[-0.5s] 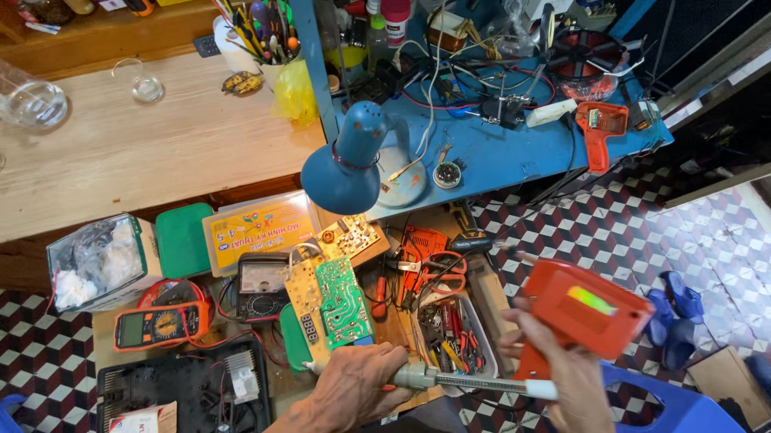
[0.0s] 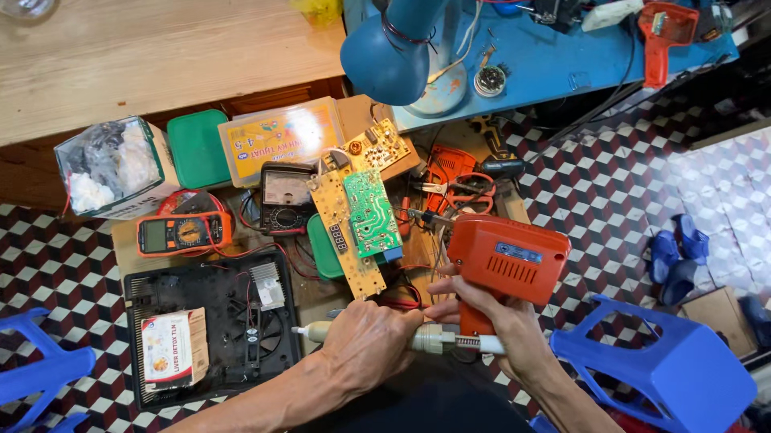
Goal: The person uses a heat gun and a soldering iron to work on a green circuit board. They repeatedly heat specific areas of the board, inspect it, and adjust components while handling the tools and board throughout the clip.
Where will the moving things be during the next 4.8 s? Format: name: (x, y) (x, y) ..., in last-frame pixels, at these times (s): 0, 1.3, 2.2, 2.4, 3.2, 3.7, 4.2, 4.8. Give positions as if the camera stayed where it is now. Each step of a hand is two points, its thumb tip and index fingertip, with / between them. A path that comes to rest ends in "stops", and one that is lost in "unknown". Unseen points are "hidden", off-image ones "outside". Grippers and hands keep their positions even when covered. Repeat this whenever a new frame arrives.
orange soldering gun: (506, 260) (552, 117) (551, 119) (554, 117) (543, 120) stops
grey desoldering pump with white cap: (407, 337) (259, 199) (262, 185) (263, 187) (259, 197) (261, 201) (253, 212) (258, 212)
left hand: (407, 351)/(403, 331) (305, 201)/(288, 186) (264, 172)/(287, 176) (270, 174)/(283, 180) (264, 178)/(277, 179) (267, 182)/(278, 186) (262, 192)/(272, 199) (268, 191)/(276, 196)
right hand: (466, 283)/(452, 270) (516, 121)/(514, 128) (514, 123)/(513, 130) (515, 121)/(515, 126) (508, 125)/(508, 130) stops

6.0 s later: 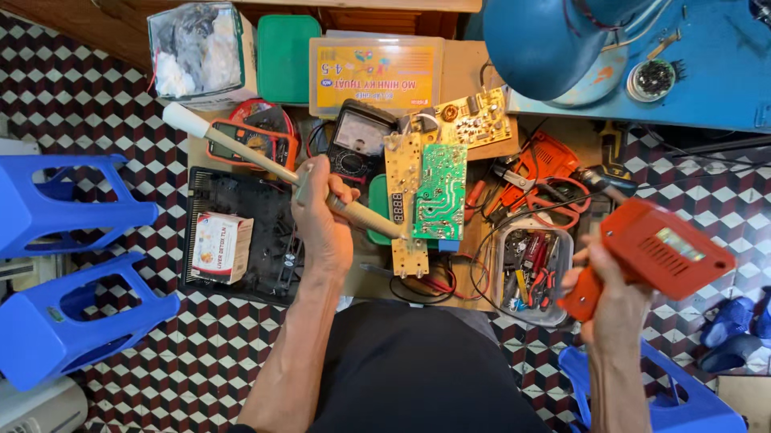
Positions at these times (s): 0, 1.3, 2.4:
orange soldering gun: (657, 250) (485, 269) (481, 266)
right hand: (597, 248)/(596, 239) (444, 282)/(450, 276) (441, 280)/(446, 276)

